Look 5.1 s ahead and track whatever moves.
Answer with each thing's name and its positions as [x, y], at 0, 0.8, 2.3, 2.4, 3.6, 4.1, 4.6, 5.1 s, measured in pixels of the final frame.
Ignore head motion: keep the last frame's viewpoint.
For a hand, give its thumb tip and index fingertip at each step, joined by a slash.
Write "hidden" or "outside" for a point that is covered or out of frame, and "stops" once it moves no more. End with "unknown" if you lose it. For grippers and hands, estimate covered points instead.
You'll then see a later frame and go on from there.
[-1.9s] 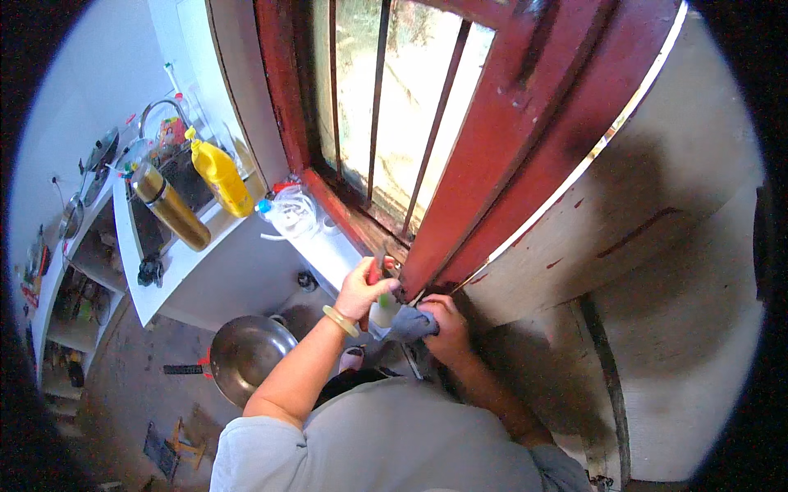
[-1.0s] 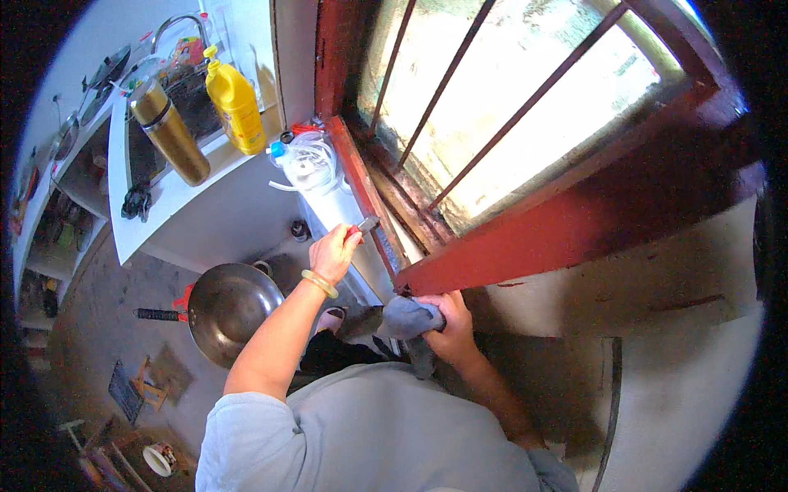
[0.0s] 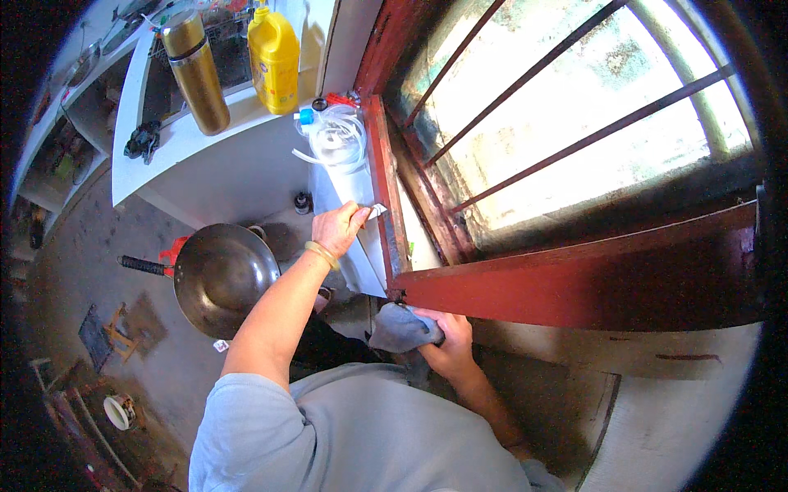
red-handled scraper knife: [366, 214] [365, 222] [357, 224] [357, 223] [348, 259] [340, 269] [346, 269] [346, 273]
grey-blue cloth: [403, 328] [397, 329] [405, 334] [403, 335] [429, 321] [426, 303] [440, 243] [403, 232]
red wooden window sash: [573, 283] [566, 287] [567, 289] [567, 290] [472, 276] stops
left hand: [367, 212]/[358, 219] [366, 220]/[354, 225] [358, 222]/[343, 230] [358, 221]/[342, 230] [354, 263]/[351, 249] [348, 278]/[356, 260] [354, 279]/[367, 263] [355, 286]/[364, 264]
right hand: [417, 338]/[416, 314] [410, 337]/[410, 317] [420, 339]/[419, 320] [417, 340]/[417, 321] [435, 299]/[430, 272] [431, 282]/[418, 268] [455, 231]/[458, 207] [398, 235]/[419, 192]

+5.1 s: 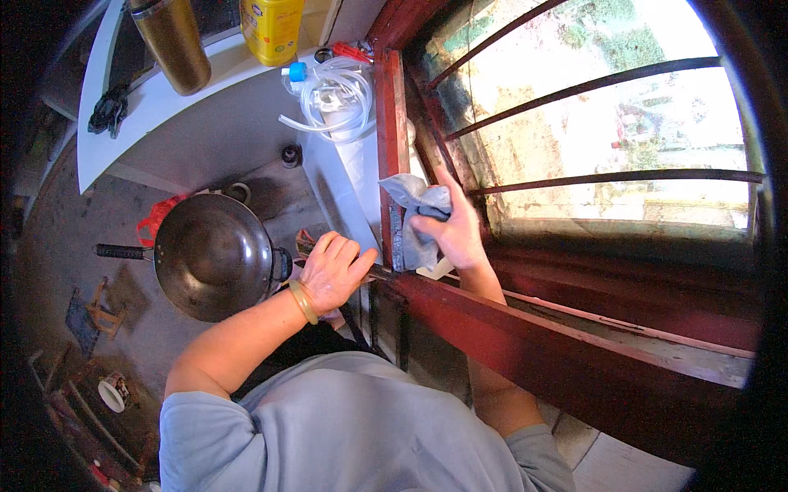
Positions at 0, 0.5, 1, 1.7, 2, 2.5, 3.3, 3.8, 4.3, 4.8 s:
red-handled scraper knife: [351, 261] [359, 256] [364, 265] [365, 270] [367, 268] [373, 261] [364, 270] [364, 267] [361, 254] [362, 269]
grey-blue cloth: [417, 215] [422, 169] stops
red wooden window sash: [548, 351] [548, 351] [548, 351] [528, 357] [527, 359] [535, 358] [525, 367] stops
left hand: [360, 274]/[372, 252] [368, 273]/[370, 242] [369, 285]/[369, 250] [370, 285]/[366, 262] [371, 276]/[359, 263] [374, 269]/[357, 260] [368, 276]/[350, 270] [368, 271]/[349, 263] [364, 258]/[344, 252] [362, 276]/[344, 269]
right hand: [413, 221]/[438, 170] [438, 181]/[443, 144] [391, 208]/[402, 197] [383, 217]/[403, 193] [383, 216]/[401, 193] [390, 216]/[401, 200] [384, 214]/[393, 202] stops

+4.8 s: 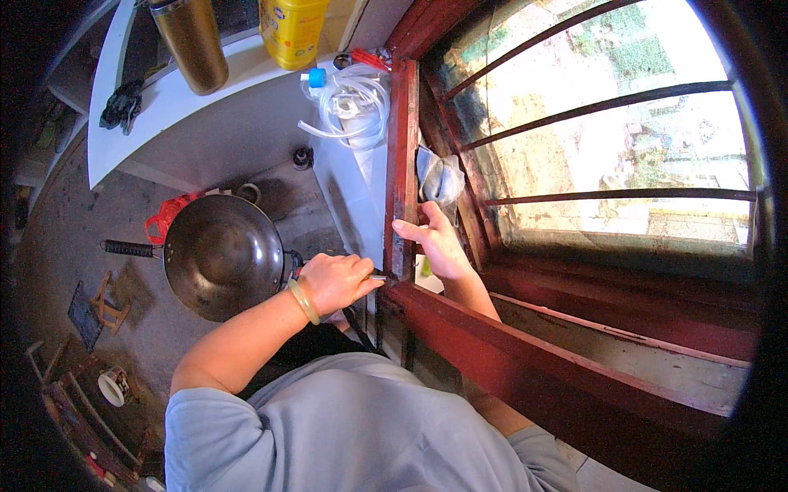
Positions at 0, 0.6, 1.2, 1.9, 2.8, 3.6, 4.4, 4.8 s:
red-handled scraper knife: [376, 274] [377, 248] [377, 206] [376, 244] [371, 260] [372, 219] [372, 227] [368, 230]
left hand: [376, 282]/[358, 274] [377, 252]/[359, 245] [379, 213]/[359, 210] [378, 250]/[358, 243] [377, 266]/[355, 257] [375, 224]/[355, 220] [374, 233]/[354, 227] [370, 234]/[350, 230]
right hand: [395, 222]/[405, 210] [417, 208]/[410, 215] [415, 205]/[408, 216] [415, 208]/[408, 216] [410, 206]/[407, 217] stops

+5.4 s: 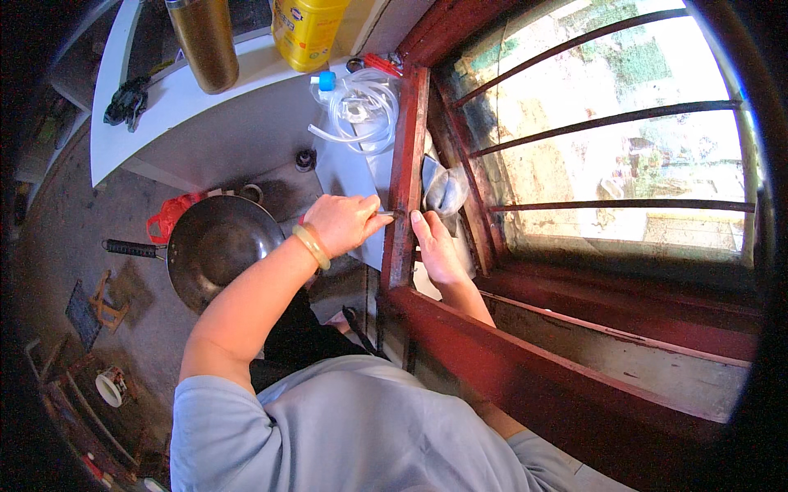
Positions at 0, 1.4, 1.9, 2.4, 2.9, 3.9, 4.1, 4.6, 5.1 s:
red-handled scraper knife: [383, 214] [380, 224] [382, 222] [385, 202] [372, 231] [376, 268] [368, 234] [376, 272] [385, 235]
left hand: [385, 220]/[366, 214] [383, 228]/[363, 223] [385, 229]/[365, 221] [389, 206]/[368, 202] [376, 237]/[356, 231] [380, 273]/[361, 263] [373, 240]/[353, 234] [381, 280]/[362, 271] [388, 237]/[369, 229]

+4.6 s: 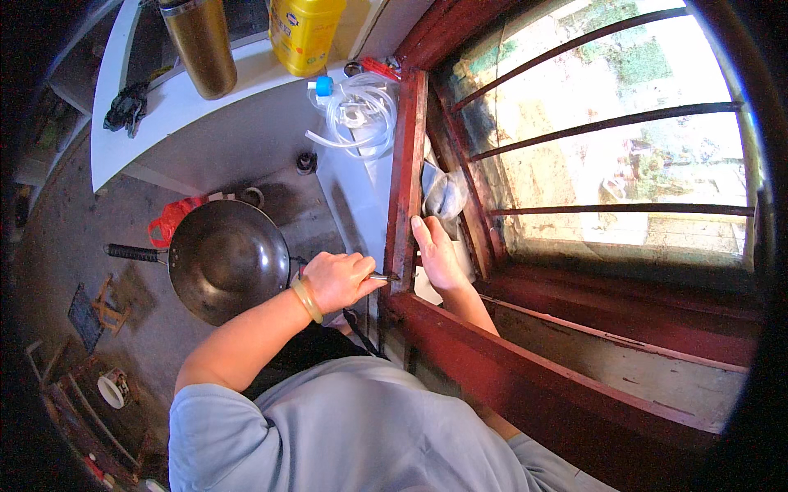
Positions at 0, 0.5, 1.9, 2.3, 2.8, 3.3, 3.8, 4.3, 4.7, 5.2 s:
red-handled scraper knife: [376, 277] [384, 240] [382, 229] [386, 214] [364, 204] [358, 232] [368, 244] [334, 226] [329, 218] [346, 215]
left hand: [381, 284]/[361, 276] [387, 242]/[368, 234] [386, 235]/[368, 225] [387, 219]/[368, 211] [367, 216]/[361, 192] [351, 236]/[364, 212] [357, 250]/[371, 226] [326, 237]/[337, 211] [335, 230]/[334, 205] [360, 205]/[370, 190]
right hand: [415, 220]/[412, 231] [417, 218]/[416, 230] [415, 219]/[415, 229] [417, 219]/[417, 229] [415, 218]/[415, 229] [414, 232]/[414, 221] [389, 252]/[393, 244] [394, 236]/[391, 236] [391, 235]/[389, 230] [395, 232]/[393, 209]

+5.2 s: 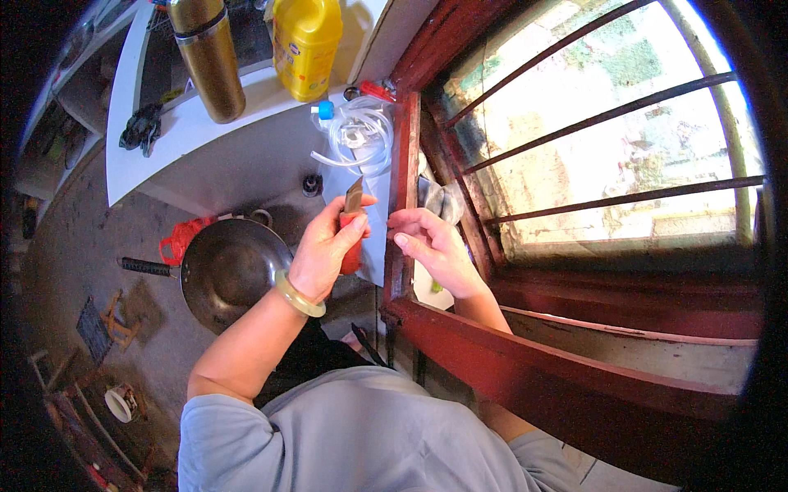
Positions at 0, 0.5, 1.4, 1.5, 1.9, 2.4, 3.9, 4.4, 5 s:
red-handled scraper knife: [351, 225] [412, 228] [446, 259] [449, 261] [435, 232] [439, 196] [425, 194] [424, 231] [421, 260]
red wooden window sash: [544, 371] [544, 371] [590, 364] [598, 353] [593, 344] [561, 377] [525, 400] stops
left hand: [363, 215]/[372, 202] [419, 215]/[427, 191] [407, 346]/[416, 289] [409, 342]/[415, 291] [407, 337]/[405, 289] [400, 282]/[383, 244] [399, 289]/[397, 255] stops
right hand: [396, 240]/[394, 220] [419, 230]/[412, 205] [437, 280]/[433, 261] [444, 277]/[427, 264] [435, 243]/[436, 224] [439, 205]/[442, 195] [427, 201]/[439, 200] [425, 237]/[437, 233] [423, 266]/[435, 260]

